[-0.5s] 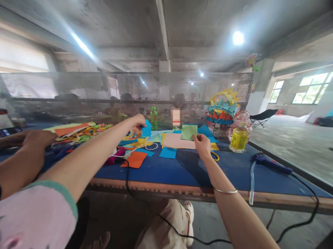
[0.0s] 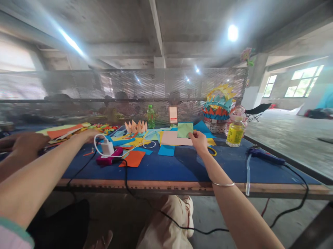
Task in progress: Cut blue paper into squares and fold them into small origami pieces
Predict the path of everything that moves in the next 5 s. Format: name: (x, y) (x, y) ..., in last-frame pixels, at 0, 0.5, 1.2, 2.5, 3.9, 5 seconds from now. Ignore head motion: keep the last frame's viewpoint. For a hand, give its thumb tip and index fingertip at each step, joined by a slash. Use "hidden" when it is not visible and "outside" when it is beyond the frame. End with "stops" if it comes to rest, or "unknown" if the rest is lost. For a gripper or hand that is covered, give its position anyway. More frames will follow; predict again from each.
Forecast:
green paper square backed with blue paper: (185, 130) (181, 132) (179, 144) (179, 143) (176, 141) (176, 143)
right hand: (189, 132)/(190, 134) (184, 133)/(184, 132) (181, 135)/(181, 134) (183, 134)/(184, 133) (177, 146)/(178, 133) (176, 141)/(176, 137)

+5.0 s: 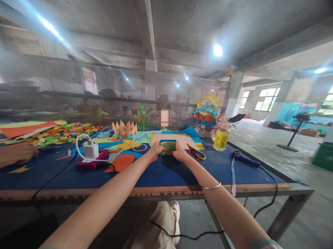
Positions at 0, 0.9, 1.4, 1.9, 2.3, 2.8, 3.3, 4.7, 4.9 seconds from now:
red-handled scissors: (195, 152) (195, 152) (195, 152) (195, 152) (195, 152) (195, 152) (195, 152) (190, 151) (186, 145)
green paper square backed with blue paper: (168, 147) (168, 147) (168, 143) (169, 142) (169, 144) (171, 148) (169, 147) (160, 140) (160, 141)
left hand: (168, 142)/(169, 141) (168, 143)/(167, 143) (167, 140)/(168, 140) (164, 136)/(166, 136) (166, 137)/(168, 137) (169, 140)/(170, 142) (168, 138)/(169, 140) (157, 133)/(158, 134) (156, 133)/(158, 135)

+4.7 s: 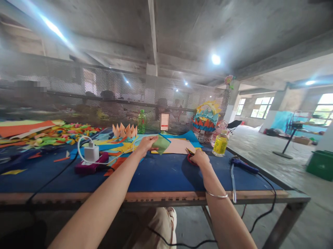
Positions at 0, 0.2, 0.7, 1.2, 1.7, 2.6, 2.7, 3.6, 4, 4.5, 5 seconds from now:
red-handled scissors: (191, 156) (188, 149) (179, 153) (173, 156) stops
right hand: (191, 152)/(194, 150) (185, 149)/(188, 146) (173, 146)/(175, 151) (169, 150)/(171, 156) (168, 152)/(170, 156) (168, 153)/(174, 157) (168, 153)/(174, 158) (167, 154)/(175, 158) (167, 153)/(173, 158) (166, 153)/(171, 159) (167, 154)/(175, 158)

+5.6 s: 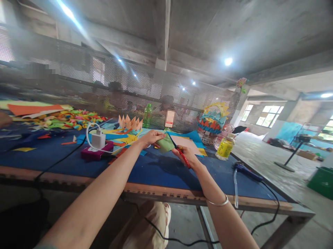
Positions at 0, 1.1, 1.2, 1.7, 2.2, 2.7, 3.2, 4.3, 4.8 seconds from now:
green paper square backed with blue paper: (166, 143) (167, 144) (167, 144) (167, 144) (167, 144) (168, 147) stops
left hand: (169, 136)/(168, 139) (171, 137)/(170, 139) (170, 137)/(170, 139) (170, 137)/(169, 140) (170, 137)/(170, 140) (172, 139)/(172, 142) (173, 139)/(172, 143) (172, 140)/(171, 143) (174, 142)/(173, 147)

